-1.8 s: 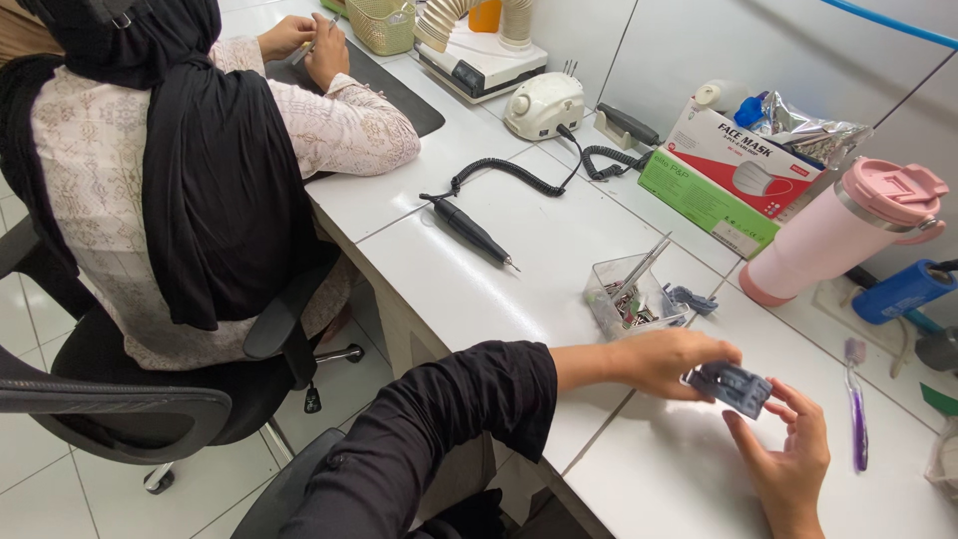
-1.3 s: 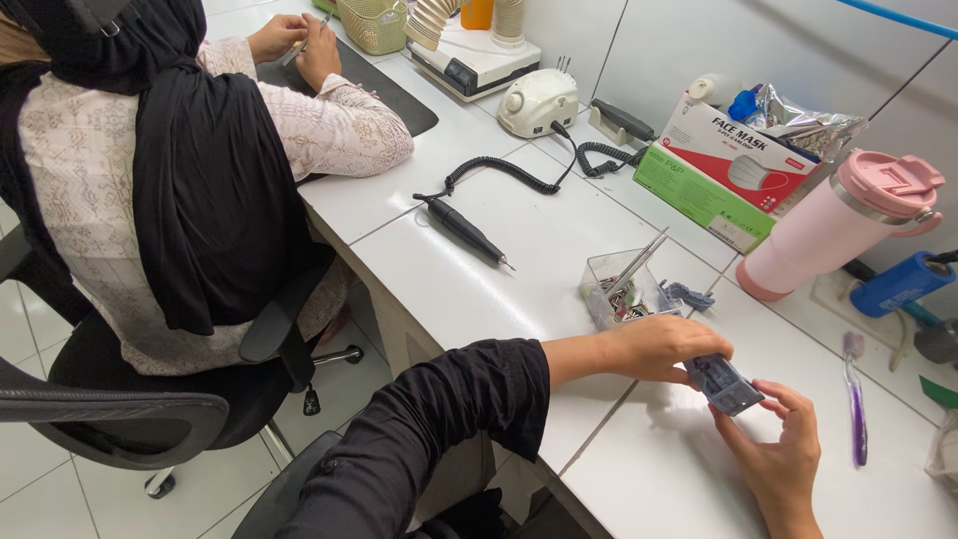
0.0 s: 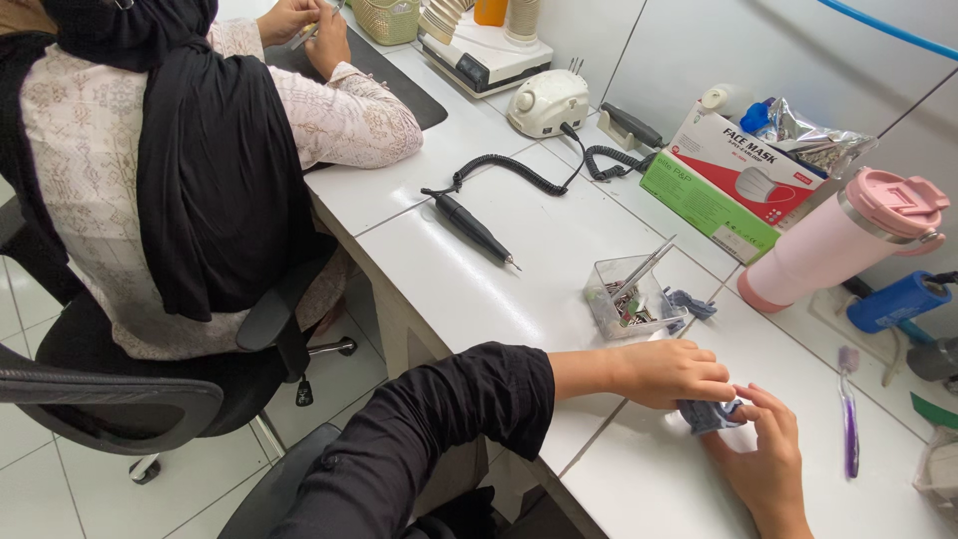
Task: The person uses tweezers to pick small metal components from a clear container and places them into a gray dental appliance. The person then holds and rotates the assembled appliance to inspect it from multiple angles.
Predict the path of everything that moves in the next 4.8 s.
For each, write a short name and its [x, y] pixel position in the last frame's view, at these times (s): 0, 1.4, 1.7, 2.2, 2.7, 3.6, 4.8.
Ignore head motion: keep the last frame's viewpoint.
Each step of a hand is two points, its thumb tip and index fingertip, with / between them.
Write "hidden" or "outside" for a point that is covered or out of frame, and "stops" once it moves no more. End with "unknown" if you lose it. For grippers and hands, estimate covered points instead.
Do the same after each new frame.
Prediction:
gray dental model appliance: [709, 412] [709, 409] [710, 404] [709, 401] [713, 401] [708, 394] [704, 385]
left hand: [691, 400]/[726, 397] [687, 414]/[728, 389] [689, 416]/[724, 387] [690, 416]/[716, 387] [690, 417]/[720, 385] [708, 410]/[731, 382] [692, 409]/[729, 371]
right hand: [705, 427]/[734, 414] [694, 430]/[739, 413] [699, 425]/[750, 398] [706, 423]/[744, 399] [710, 420]/[747, 398] [708, 412]/[738, 383] [702, 409]/[742, 378]

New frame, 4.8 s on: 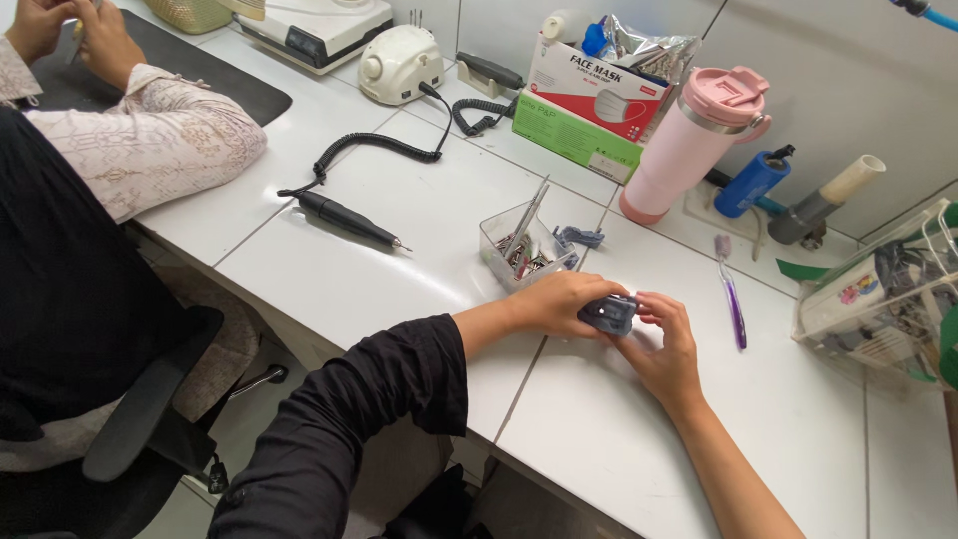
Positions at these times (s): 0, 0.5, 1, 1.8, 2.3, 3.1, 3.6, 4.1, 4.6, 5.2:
gray dental model appliance: [609, 313] [629, 304] [626, 291] stops
left hand: [604, 338]/[627, 293] [623, 320]/[643, 290] [611, 314]/[621, 276] [607, 314]/[618, 279] [607, 315]/[619, 279] [606, 311]/[621, 277] [607, 315]/[619, 283] [609, 310]/[617, 281] [607, 312]/[617, 282] [617, 326]/[625, 281]
right hand: [613, 335]/[638, 297] [638, 316]/[649, 289] [655, 306]/[667, 280] [628, 320]/[635, 300] [625, 321]/[633, 300] [626, 320]/[632, 301] [627, 321]/[632, 300] [630, 317]/[634, 300] [628, 317]/[632, 298] [624, 325]/[631, 310]

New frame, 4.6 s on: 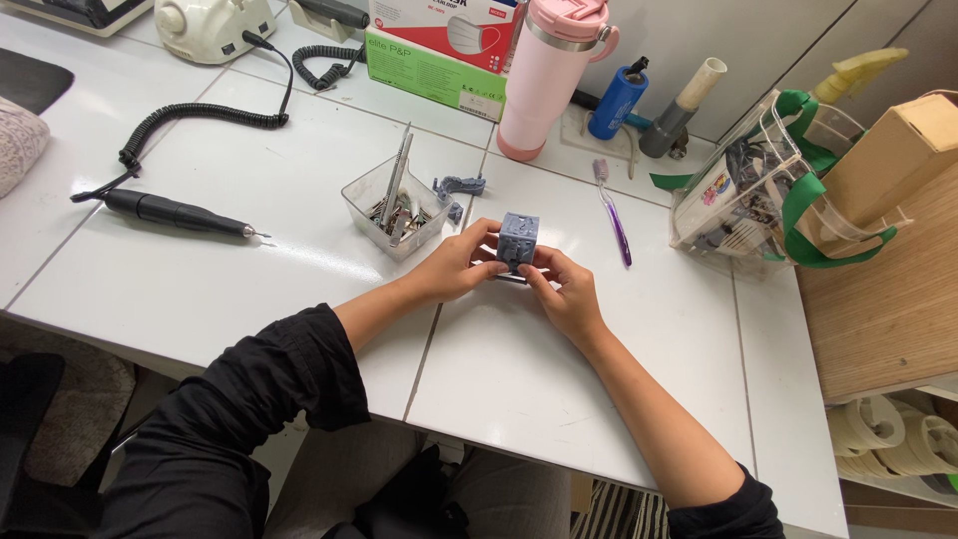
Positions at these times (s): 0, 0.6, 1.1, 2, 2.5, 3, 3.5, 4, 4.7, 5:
gray dental model appliance: [516, 244] [520, 247] [513, 250] [516, 279] [519, 285] [521, 283] [522, 282] [521, 281] [519, 273] [519, 267]
left hand: [502, 268]/[507, 236] [513, 281]/[515, 234] [513, 282]/[510, 230] [515, 296]/[520, 253] [498, 302]/[514, 264] [496, 303]/[510, 264] [496, 300]/[507, 264] [496, 299]/[507, 262] [497, 292]/[506, 255] [499, 291]/[508, 250]
right hand: [523, 269]/[524, 250] [521, 278]/[526, 261] [520, 285]/[528, 269] [519, 288]/[529, 256] [511, 308]/[525, 247] [514, 304]/[522, 263] [515, 303]/[525, 266] [515, 301]/[524, 264] [519, 299]/[531, 253] [521, 293]/[535, 256]

